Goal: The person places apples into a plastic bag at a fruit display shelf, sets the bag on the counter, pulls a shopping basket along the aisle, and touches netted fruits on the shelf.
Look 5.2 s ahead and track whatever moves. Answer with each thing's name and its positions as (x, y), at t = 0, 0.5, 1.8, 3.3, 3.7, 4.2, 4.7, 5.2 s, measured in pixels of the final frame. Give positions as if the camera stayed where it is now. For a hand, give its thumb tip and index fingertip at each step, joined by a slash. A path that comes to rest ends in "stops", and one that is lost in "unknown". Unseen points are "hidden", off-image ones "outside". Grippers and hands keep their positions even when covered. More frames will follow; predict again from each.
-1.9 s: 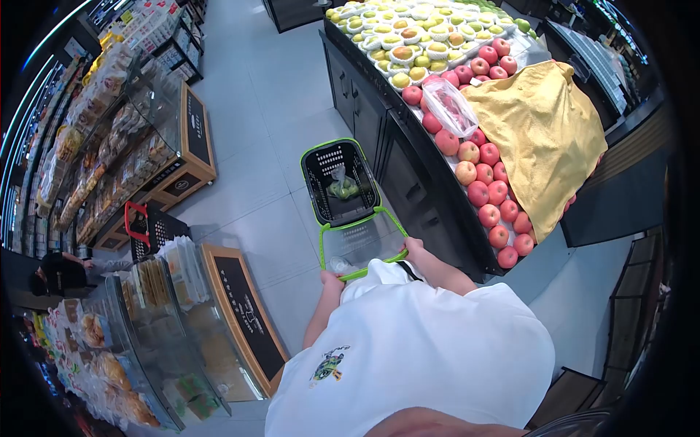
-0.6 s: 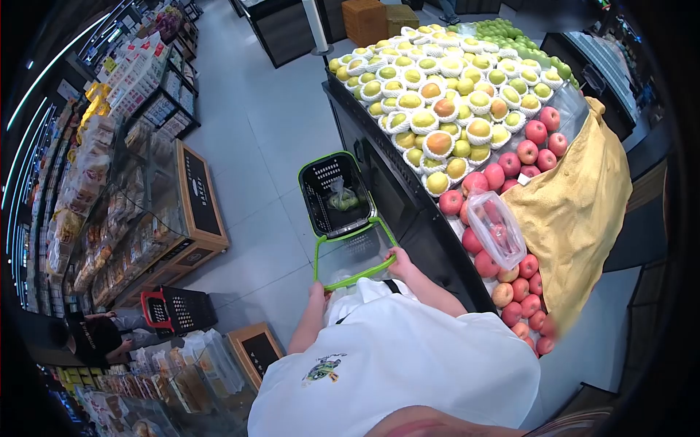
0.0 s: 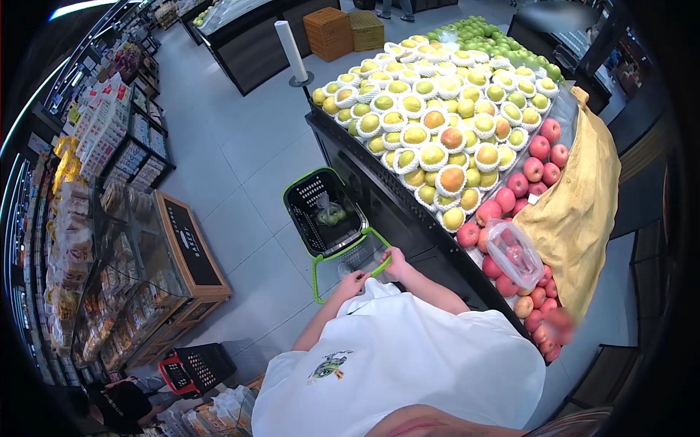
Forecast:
black shopping basket with green handle: (325, 213) (315, 199) (343, 190) (315, 138) (313, 131) stops
left hand: (370, 275)/(366, 277) (351, 245)/(351, 249) (385, 209)/(379, 215) (351, 170)/(339, 171) (374, 131)/(387, 121) (383, 125)/(407, 114) (385, 127)/(404, 108) (389, 124)/(397, 99)
right hand: (385, 250)/(386, 251) (363, 223)/(362, 225) (452, 194)/(454, 188) (452, 171)/(470, 169) (443, 164)/(468, 165) (441, 166)/(471, 165) (424, 126)/(437, 118) (388, 109)/(410, 102)

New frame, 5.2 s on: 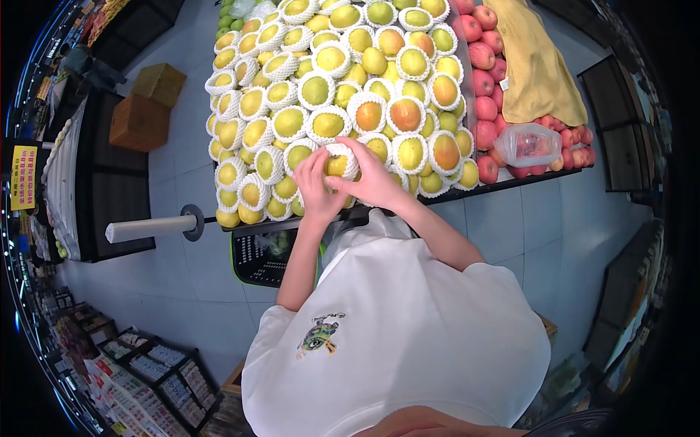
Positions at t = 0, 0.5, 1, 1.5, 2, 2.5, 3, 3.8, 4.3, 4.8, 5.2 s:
yellow fruit in white foam net: (337, 164) (349, 159) (353, 161) (350, 172) (345, 179) (347, 184) (335, 162) (352, 158) stops
left hand: (344, 181)/(325, 152) (342, 173)/(320, 146) (345, 181)/(323, 156) (335, 185)/(315, 161) (340, 194)/(317, 167) (358, 204)/(337, 163) (331, 180)/(336, 143) (336, 177)/(334, 142) (339, 179)/(341, 145) (377, 98)/(374, 92) (374, 90)/(365, 83)
right hand: (334, 176)/(343, 139) (345, 168)/(349, 143) (358, 149)/(355, 134) (355, 163)/(347, 151) (349, 175)/(341, 158) (350, 179)/(350, 164) (406, 172)/(409, 162) (386, 184)/(385, 175) (409, 133)/(419, 105) (402, 128)/(410, 98) (404, 127)/(411, 98)

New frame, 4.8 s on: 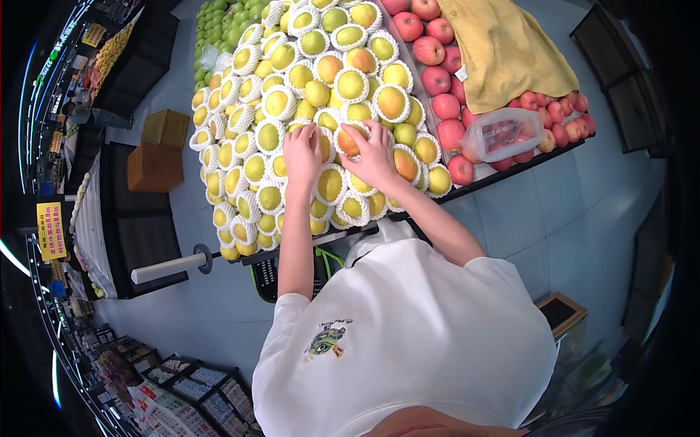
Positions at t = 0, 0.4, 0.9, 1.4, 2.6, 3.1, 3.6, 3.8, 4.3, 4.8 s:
left hand: (317, 133)/(315, 127) (316, 124)/(308, 119) (306, 138)/(297, 121) (307, 131)/(298, 114) (316, 133)/(313, 123) (315, 132)/(314, 123) (314, 133)/(312, 124) (314, 133)/(312, 124) (315, 134)/(311, 126) (284, 138)/(258, 124)
right hand: (347, 155)/(345, 126) (348, 155)/(346, 126) (348, 157)/(347, 129) (347, 156)/(347, 130) (393, 123)/(377, 94) (388, 130)/(381, 100) (396, 130)/(383, 94) (391, 122)/(382, 87) (387, 125)/(381, 89) (385, 127)/(385, 90)

